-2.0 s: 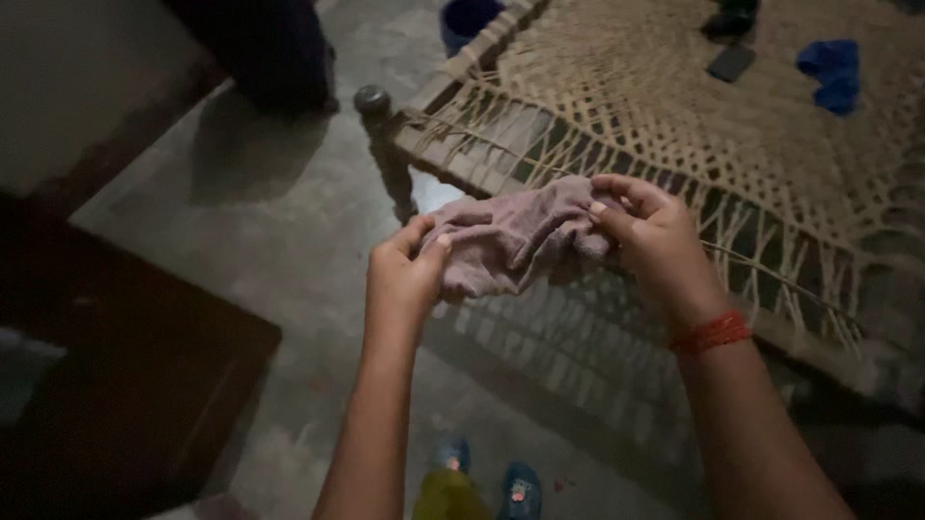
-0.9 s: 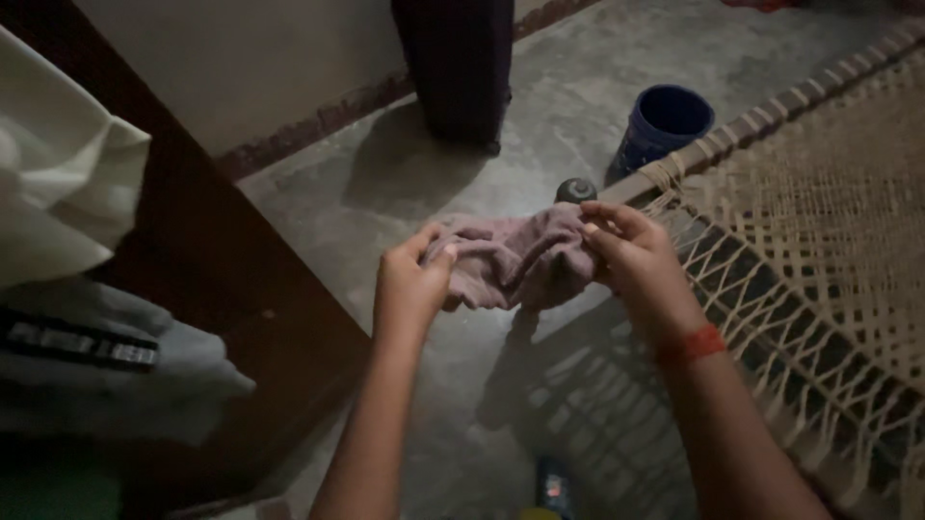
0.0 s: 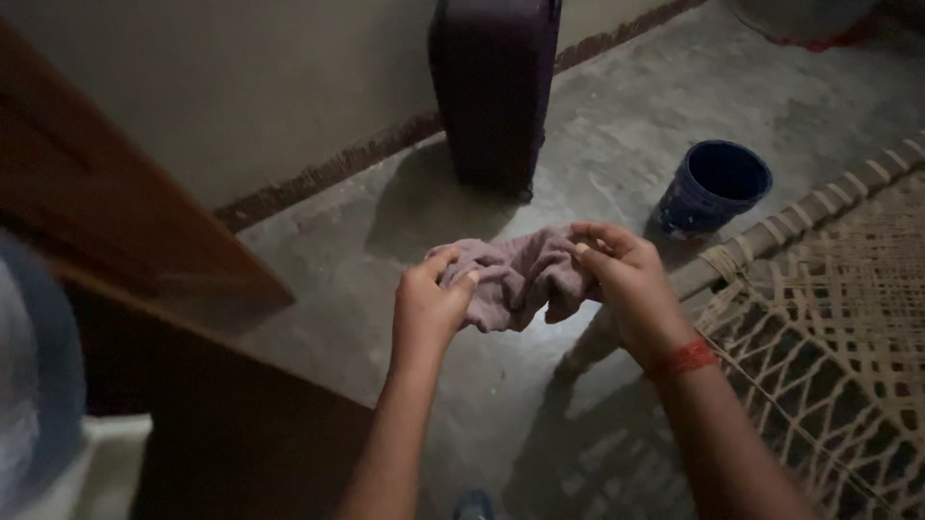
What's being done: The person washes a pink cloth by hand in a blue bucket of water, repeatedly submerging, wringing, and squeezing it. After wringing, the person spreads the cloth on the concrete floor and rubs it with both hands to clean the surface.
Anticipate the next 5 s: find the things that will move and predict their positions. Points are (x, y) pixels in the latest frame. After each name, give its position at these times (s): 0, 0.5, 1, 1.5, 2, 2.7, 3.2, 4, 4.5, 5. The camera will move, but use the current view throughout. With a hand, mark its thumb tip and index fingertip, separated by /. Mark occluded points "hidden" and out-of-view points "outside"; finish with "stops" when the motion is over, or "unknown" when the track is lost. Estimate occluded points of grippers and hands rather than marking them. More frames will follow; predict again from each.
pink cloth: (516, 277) (520, 247) (496, 217) (482, 169) (494, 169) (513, 171) (541, 157) (625, 184) (639, 225) (620, 209)
left hand: (474, 274)/(455, 250) (479, 246)/(463, 227) (453, 235)/(443, 223) (440, 192)/(435, 179) (449, 190)/(453, 178) (452, 173)/(465, 174) (510, 194)/(520, 175) (562, 192)/(571, 196) (597, 194)/(593, 206) (635, 187)/(631, 199)
right hand: (578, 247)/(568, 230) (581, 214)/(570, 200) (561, 176)/(552, 162) (540, 131)/(538, 119) (543, 128)/(545, 118) (565, 143)/(572, 133) (587, 142)/(599, 131) (662, 165)/(677, 156) (675, 242)/(683, 236) (617, 272)/(630, 277)

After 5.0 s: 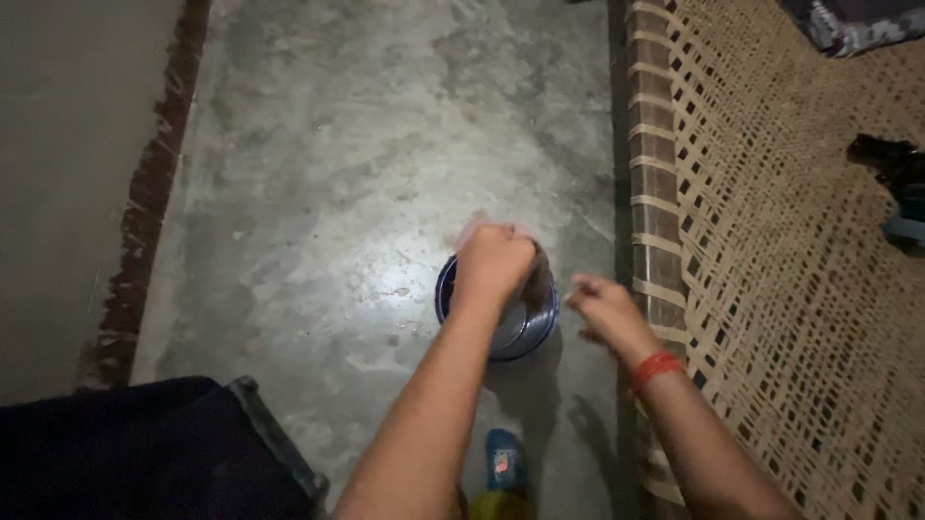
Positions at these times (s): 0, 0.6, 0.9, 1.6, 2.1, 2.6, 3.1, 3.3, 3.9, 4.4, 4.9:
pink cloth: (532, 266) (553, 260) (552, 258) (543, 267) (516, 272) (514, 277) (517, 284) (521, 286) (515, 285) (508, 280) (515, 294)
left hand: (523, 233)/(522, 238) (533, 227)/(539, 237) (544, 223)/(547, 234) (505, 245)/(504, 248) (494, 308)/(491, 291) (499, 307)/(487, 312) (497, 313)/(488, 311) (500, 312)/(494, 313) (498, 317)/(492, 315) (497, 319)/(487, 316) (510, 320)/(501, 278)
right hand: (571, 296)/(574, 277) (536, 298)/(532, 296) (544, 296)/(538, 279) (589, 243)/(589, 235) (541, 276)/(537, 268) (535, 308)/(527, 297) (514, 327)/(517, 319) (507, 320)/(511, 317) (506, 312)/(514, 312) (510, 301)/(514, 298) (519, 305)/(517, 287)

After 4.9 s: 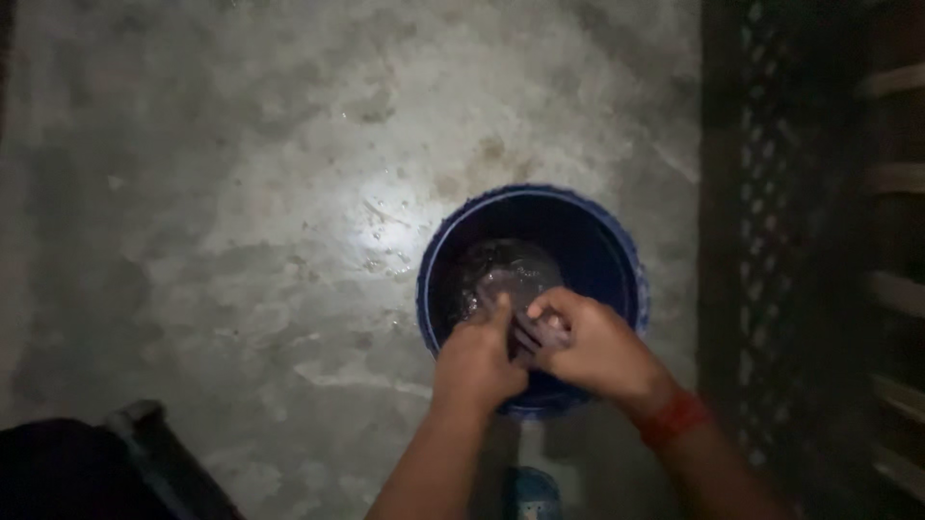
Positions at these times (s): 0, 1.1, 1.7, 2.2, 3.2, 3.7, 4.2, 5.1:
pink cloth: (529, 326) (674, 408) (649, 454) outside outside outside (744, 474) (830, 366)
left hand: (523, 363)/(503, 296) (632, 473)/(627, 431) (623, 444)/(612, 395) (728, 473)/(706, 415) (610, 461)/(516, 296) (516, 345)/(519, 318) (739, 450)/(695, 392) outside
right hand: (540, 354)/(532, 320) (682, 438)/(661, 397) (683, 437)/(621, 339) outside/(689, 431) unknown

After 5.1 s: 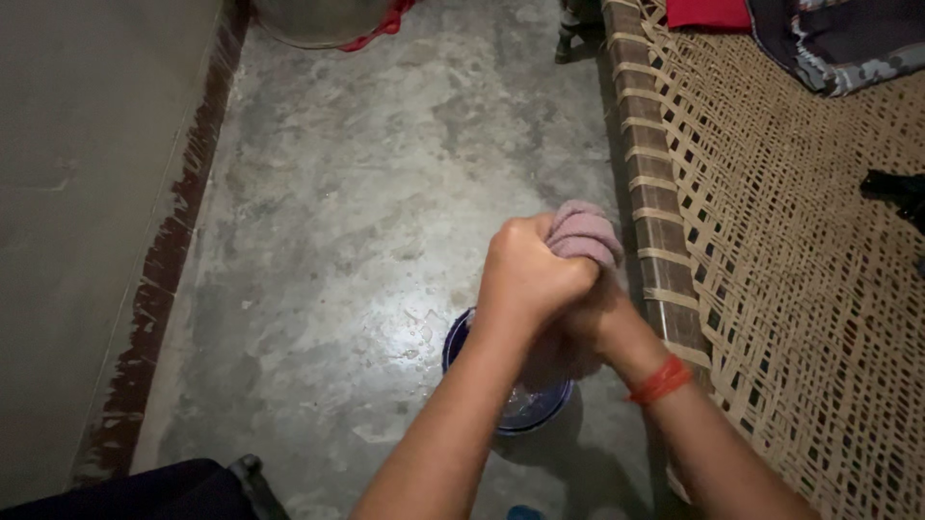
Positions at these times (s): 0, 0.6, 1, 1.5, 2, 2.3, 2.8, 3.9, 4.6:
pink cloth: (585, 253) (551, 295) (562, 244) (581, 274) (560, 298) (560, 313) (557, 263) (550, 281) (561, 305)
left hand: (584, 248)/(580, 239) (603, 252)/(569, 169) (567, 240)/(566, 221) (510, 278)/(491, 266) (479, 271)/(494, 254) (506, 275)/(544, 274) (462, 300)/(508, 278) (517, 282)/(540, 275) (567, 208)/(555, 168)
right hand: (540, 297)/(540, 266) (541, 328)/(537, 325) (525, 298)/(530, 268) (547, 284)/(552, 264) (568, 286)/(558, 274) (576, 280)/(548, 252) (540, 265)/(541, 246) (528, 293)/(525, 269) (554, 294)/(522, 286)

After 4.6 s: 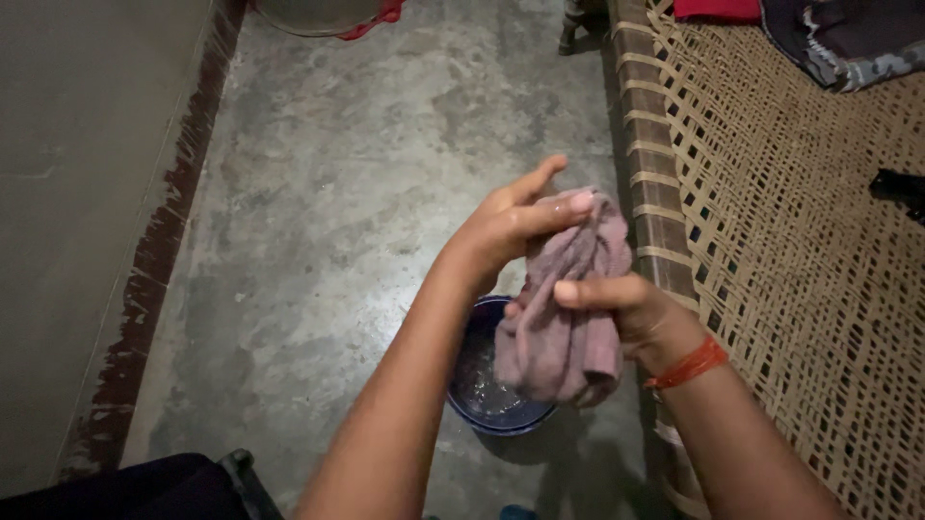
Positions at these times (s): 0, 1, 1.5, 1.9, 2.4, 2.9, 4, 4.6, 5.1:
pink cloth: (568, 300) (550, 305) (560, 313) (591, 296) (591, 338) (530, 373) (560, 339) (545, 264) (593, 284)
left hand: (577, 202)/(564, 163) (544, 250)/(549, 221) (561, 223)/(571, 196) (622, 209)/(554, 157) (597, 176)/(598, 124) (529, 248)/(523, 224) (602, 228)/(611, 194) (565, 252)/(522, 218) (496, 271)/(520, 285)
right hand: (562, 289)/(529, 281) (518, 316)/(518, 283) (533, 369)/(585, 277) (577, 312)/(585, 275) (617, 358)/(545, 349) (502, 342)/(499, 326) (553, 354)/(518, 321) (525, 315)/(536, 303) (577, 280)/(573, 277)

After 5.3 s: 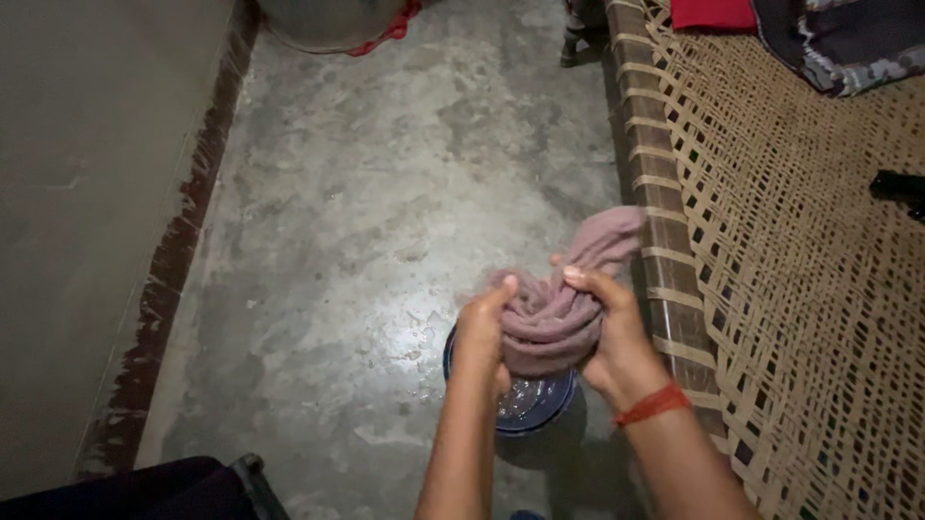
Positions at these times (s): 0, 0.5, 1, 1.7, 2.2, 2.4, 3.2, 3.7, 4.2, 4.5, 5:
pink cloth: (567, 300) (588, 254) (548, 264) (584, 268) (623, 315) (629, 329) (627, 318) (635, 327) (647, 314) (662, 323) (662, 357)
blue bucket: (519, 384) (519, 384) (519, 384) (519, 384) (519, 384) (519, 384) (528, 256) (522, 266) (539, 273) (551, 284) (557, 302)
left hand: (510, 280)/(525, 285) (484, 289)/(550, 271) (537, 259)/(572, 262) (527, 288)/(534, 309) (500, 358)/(480, 327) (480, 352)/(452, 315) (473, 329)/(463, 339) (477, 322)/(468, 336) (488, 318)/(479, 329) (493, 314)/(479, 325) (489, 311)/(479, 313)
right hand: (578, 277)/(556, 267) (586, 246)/(585, 234) (538, 308)/(538, 251) (571, 285)/(581, 253) (615, 321)/(622, 302) (619, 334)/(621, 322) (603, 330)/(639, 319) (611, 333)/(644, 321) (626, 318)/(639, 306) (642, 325)/(647, 323) (640, 358)/(641, 359)

